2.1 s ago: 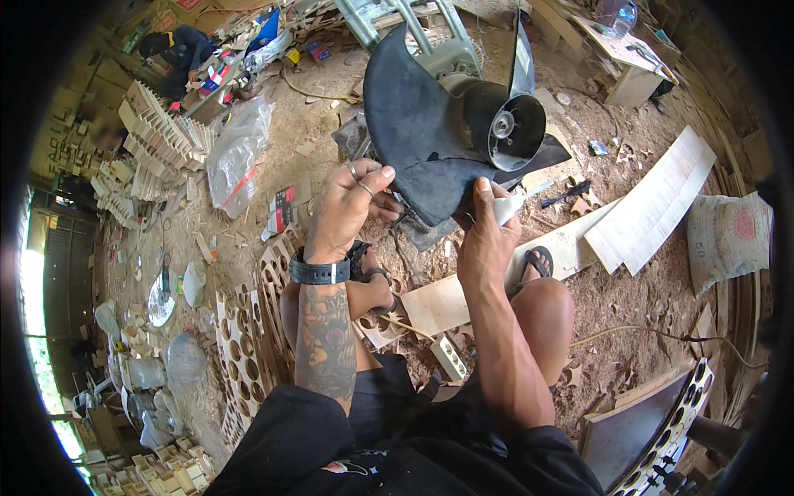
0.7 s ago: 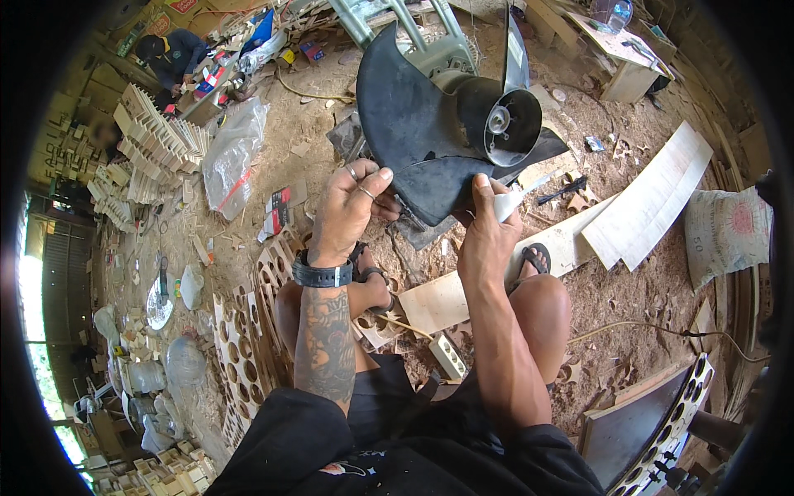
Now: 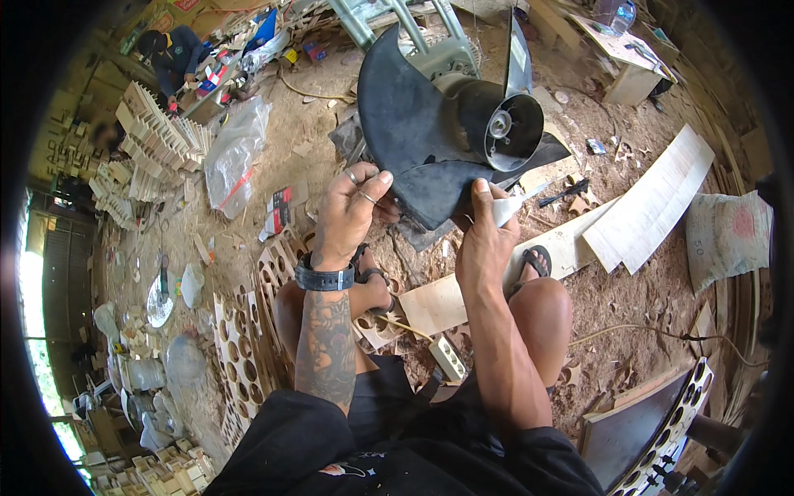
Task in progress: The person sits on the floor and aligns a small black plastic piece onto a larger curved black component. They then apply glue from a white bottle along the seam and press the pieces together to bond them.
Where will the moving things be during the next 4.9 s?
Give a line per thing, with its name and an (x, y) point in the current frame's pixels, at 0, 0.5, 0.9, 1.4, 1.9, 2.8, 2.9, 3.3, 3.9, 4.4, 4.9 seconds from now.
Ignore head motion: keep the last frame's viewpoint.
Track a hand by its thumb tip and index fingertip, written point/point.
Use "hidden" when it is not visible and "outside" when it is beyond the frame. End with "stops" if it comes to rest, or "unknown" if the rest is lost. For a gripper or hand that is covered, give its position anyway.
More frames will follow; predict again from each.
left hand: (386, 172)/(389, 187) (388, 172)/(394, 188) (390, 175)/(392, 192) (382, 173)/(385, 184) (388, 177)/(388, 190) (403, 179)/(397, 200) (403, 179)/(398, 199) (395, 173)/(396, 193) (395, 175)/(395, 194) (400, 179)/(393, 200) (401, 177)/(399, 200)

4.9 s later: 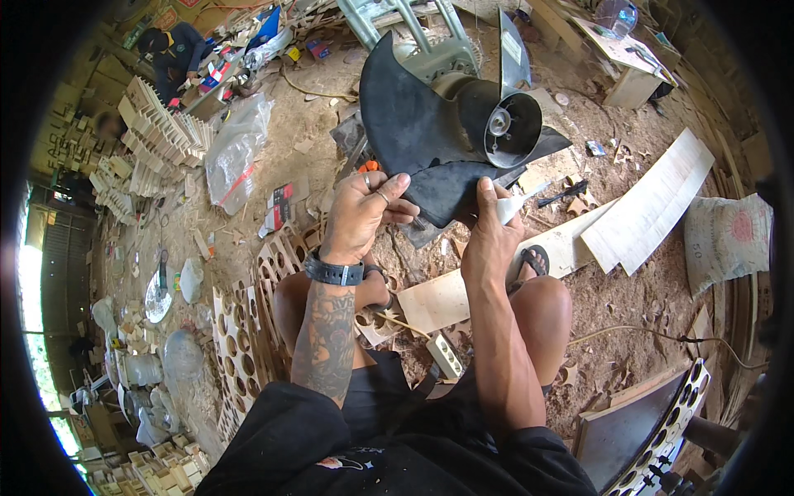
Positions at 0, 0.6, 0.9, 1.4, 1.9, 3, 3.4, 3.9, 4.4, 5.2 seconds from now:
white glue bottle: (510, 207) (534, 205) (511, 193) (512, 192) (514, 193) (505, 205) (523, 199) (524, 201) (519, 208) (518, 201)
right hand: (487, 181)/(478, 182) (511, 186)/(507, 193) (484, 180)/(483, 187) (484, 178)/(482, 185) (485, 176)/(484, 177) (503, 179)/(495, 180) (501, 184)/(489, 185) (503, 188)/(487, 180) (502, 193)/(484, 192) (486, 177)/(491, 171)

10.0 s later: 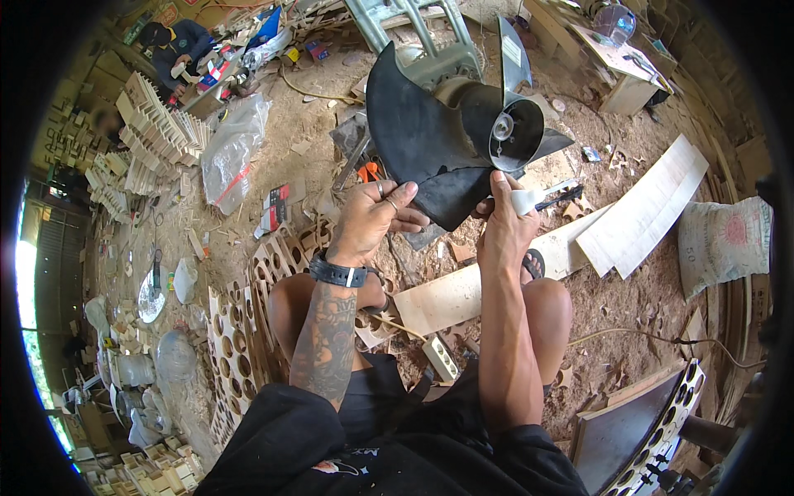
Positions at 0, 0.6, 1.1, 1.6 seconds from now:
white glue bottle: (526, 200) (554, 200) (539, 200) (556, 205)
right hand: (502, 173)/(495, 172) (527, 187)/(525, 196) (513, 191)/(515, 199) (539, 210)/(543, 206)

